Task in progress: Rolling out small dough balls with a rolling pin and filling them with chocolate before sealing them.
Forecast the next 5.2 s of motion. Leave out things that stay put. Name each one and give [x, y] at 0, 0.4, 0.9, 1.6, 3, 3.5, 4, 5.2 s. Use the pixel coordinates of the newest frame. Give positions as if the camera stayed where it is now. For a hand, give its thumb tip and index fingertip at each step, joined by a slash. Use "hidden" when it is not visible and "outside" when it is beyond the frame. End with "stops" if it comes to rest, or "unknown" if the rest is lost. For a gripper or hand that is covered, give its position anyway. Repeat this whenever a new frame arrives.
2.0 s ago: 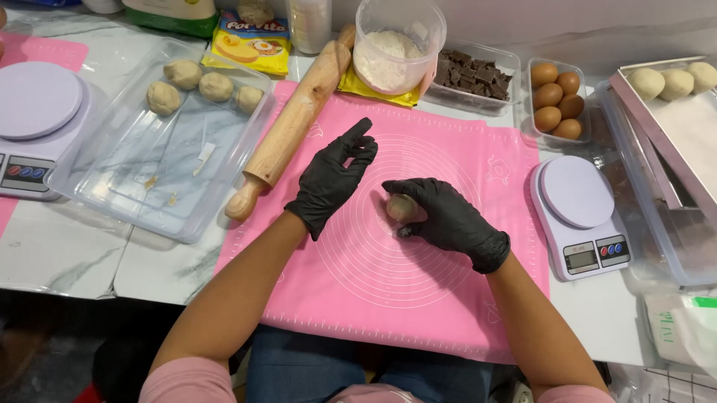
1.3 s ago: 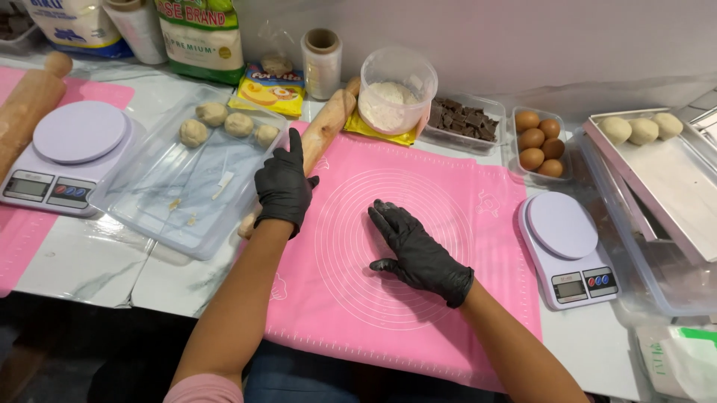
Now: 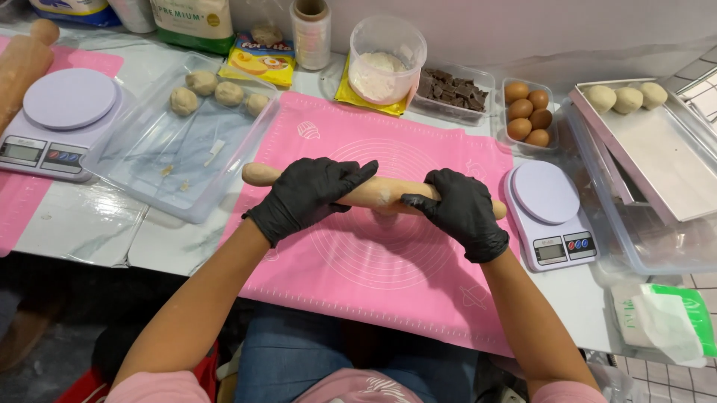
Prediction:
wooden rolling pin: [375, 193] [379, 191] [378, 183] [377, 180] [369, 212] [381, 180] [369, 220] [372, 213]
left hand: [350, 204]/[373, 167] [365, 210]/[383, 159] [370, 163]/[360, 134] [375, 149]/[359, 121] [367, 239]/[350, 171] [378, 153]/[352, 115] [367, 258]/[341, 184] [373, 241]/[343, 176]
right hand: [407, 198]/[427, 187] [414, 194]/[433, 198] [415, 170]/[422, 151] [427, 151]/[433, 133] [413, 234]/[435, 181] [429, 142]/[445, 116] [411, 260]/[440, 199] [414, 246]/[439, 190]

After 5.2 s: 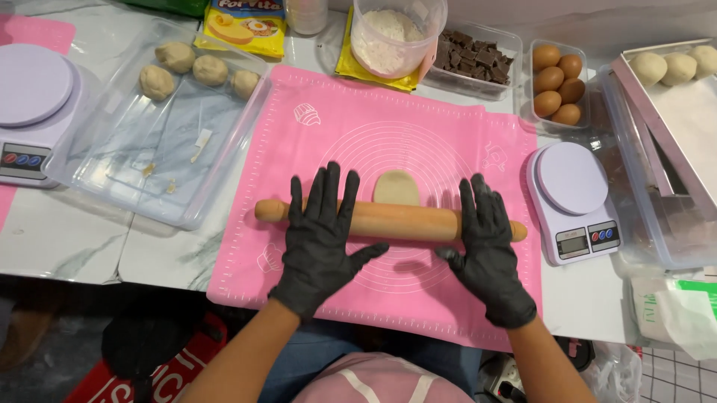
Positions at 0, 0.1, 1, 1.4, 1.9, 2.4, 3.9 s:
wooden rolling pin: [391, 221] [393, 202] [390, 225] [407, 185] [415, 186] [399, 196] [396, 206]
left hand: [389, 244]/[355, 174] [391, 210]/[362, 140] [368, 251]/[355, 187] [417, 162]/[426, 137] [458, 134]/[450, 134] [443, 167]/[444, 128] [431, 166]/[432, 128]
right hand: [435, 249]/[463, 185] [436, 208]/[458, 148] [429, 251]/[442, 201] [429, 251]/[457, 219] [423, 240]/[457, 192] [380, 285]/[436, 216] [407, 286]/[436, 230]

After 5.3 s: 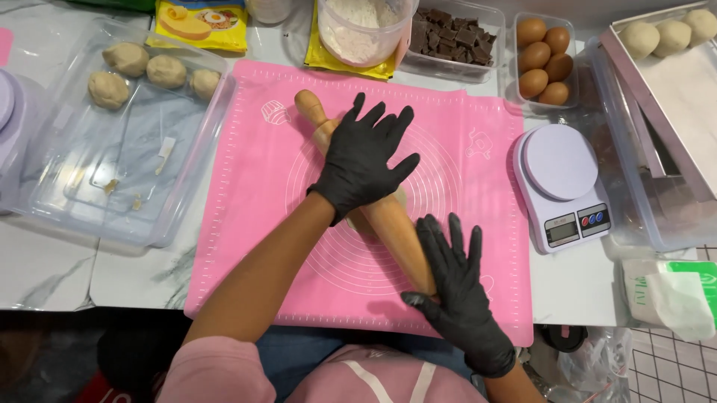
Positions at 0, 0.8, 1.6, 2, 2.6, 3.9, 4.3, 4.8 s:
wooden rolling pin: [378, 207] [369, 218] [366, 224] [357, 215] [358, 233] [376, 238] [378, 244] [328, 192]
left hand: [417, 156]/[410, 110] [363, 240]/[374, 152] [338, 277]/[324, 237] [355, 264]/[323, 209] [368, 298]/[332, 239] [398, 341]/[370, 273] [393, 342]/[364, 278] [309, 226]/[258, 173]
right hand: [399, 293]/[422, 225] [417, 306]/[425, 226] [419, 202]/[383, 173] [440, 121]/[413, 154] [369, 206]/[353, 163] [391, 228]/[386, 179] [405, 245]/[408, 195] [299, 145]/[286, 106]

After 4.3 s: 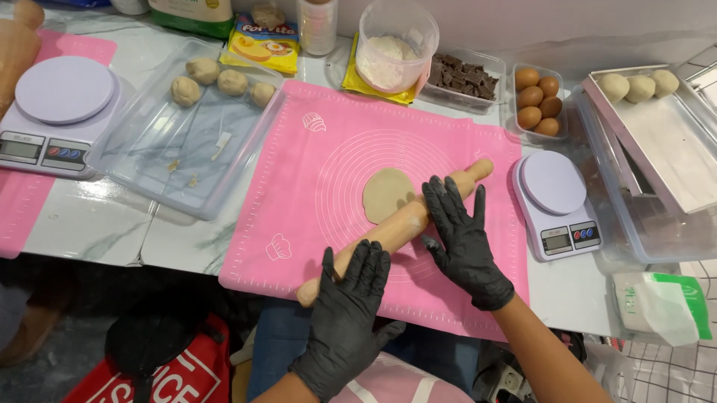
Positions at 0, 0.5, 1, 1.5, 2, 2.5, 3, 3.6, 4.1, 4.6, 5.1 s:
wooden rolling pin: [398, 228] [355, 187] [394, 224] [384, 219] [399, 199] [388, 203] [412, 192] [382, 200] [385, 199] [401, 196] [363, 202]
left hand: [405, 322]/[386, 253] [337, 214]/[299, 165] [403, 318]/[386, 251] [357, 238]/[363, 197] [410, 165]/[422, 138] [422, 159]/[404, 162] [476, 136]/[452, 145] [414, 156]/[403, 156] [413, 154]/[418, 130] [437, 147]/[428, 141] [362, 159]/[373, 137]
right hand: [421, 232]/[426, 187] [334, 147]/[327, 115] [409, 225]/[407, 185] [438, 231]/[439, 190] [412, 263]/[435, 211] [392, 268]/[420, 221] [418, 253]/[453, 201] [352, 304]/[372, 236] [381, 291]/[381, 238] [405, 287]/[410, 234] [335, 315]/[340, 258]

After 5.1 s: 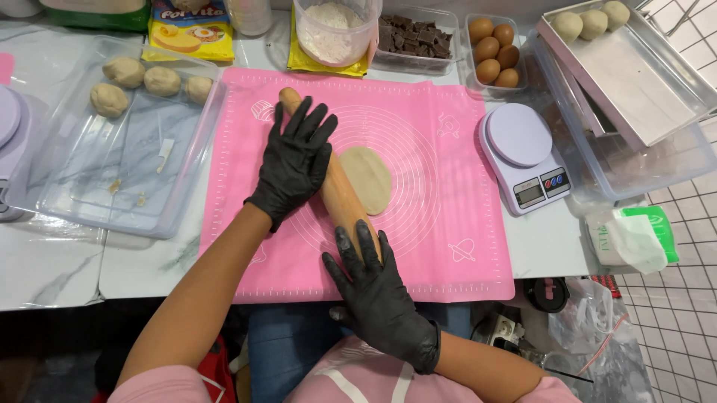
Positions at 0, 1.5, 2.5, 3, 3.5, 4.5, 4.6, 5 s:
wooden rolling pin: [336, 190] [422, 167] [380, 179] [404, 164] [382, 167] [384, 165] [384, 174] [353, 168]
left hand: [327, 144]/[335, 118] [385, 104]/[389, 81] [421, 147]/[418, 103] [451, 91]/[432, 93] [353, 138]/[357, 98] [382, 139]/[360, 126] [378, 168]/[363, 139] [337, 210]/[330, 159]
right hand: [328, 310]/[322, 252] [423, 216]/[439, 157] [406, 232]/[408, 188] [409, 207]/[423, 158] [409, 210]/[412, 160] [401, 182]/[401, 144] [396, 201]/[394, 153] [382, 167]/[357, 130]

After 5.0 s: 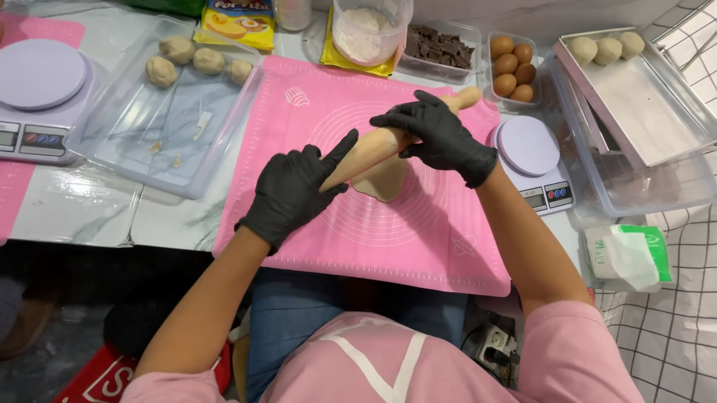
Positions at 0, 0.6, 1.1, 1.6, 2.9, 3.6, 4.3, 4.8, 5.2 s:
wooden rolling pin: [365, 153] [360, 159] [360, 158] [376, 172] [369, 177] [392, 173] [377, 179] [376, 176] [391, 176]
left hand: [346, 189]/[346, 141] [341, 160]/[339, 123] [343, 163]/[327, 122] [379, 203]/[366, 152] [394, 185]/[358, 141] [437, 224]/[406, 161] [386, 204]/[376, 157] [393, 198]/[366, 152] [419, 216]/[404, 165]
right hand: [391, 157]/[372, 120] [361, 110]/[373, 127] [354, 111]/[355, 95] [391, 134]/[378, 109] [339, 119]/[346, 110] [402, 122]/[382, 89] [363, 120]/[355, 103] [333, 123]/[331, 85] [374, 125]/[369, 91]

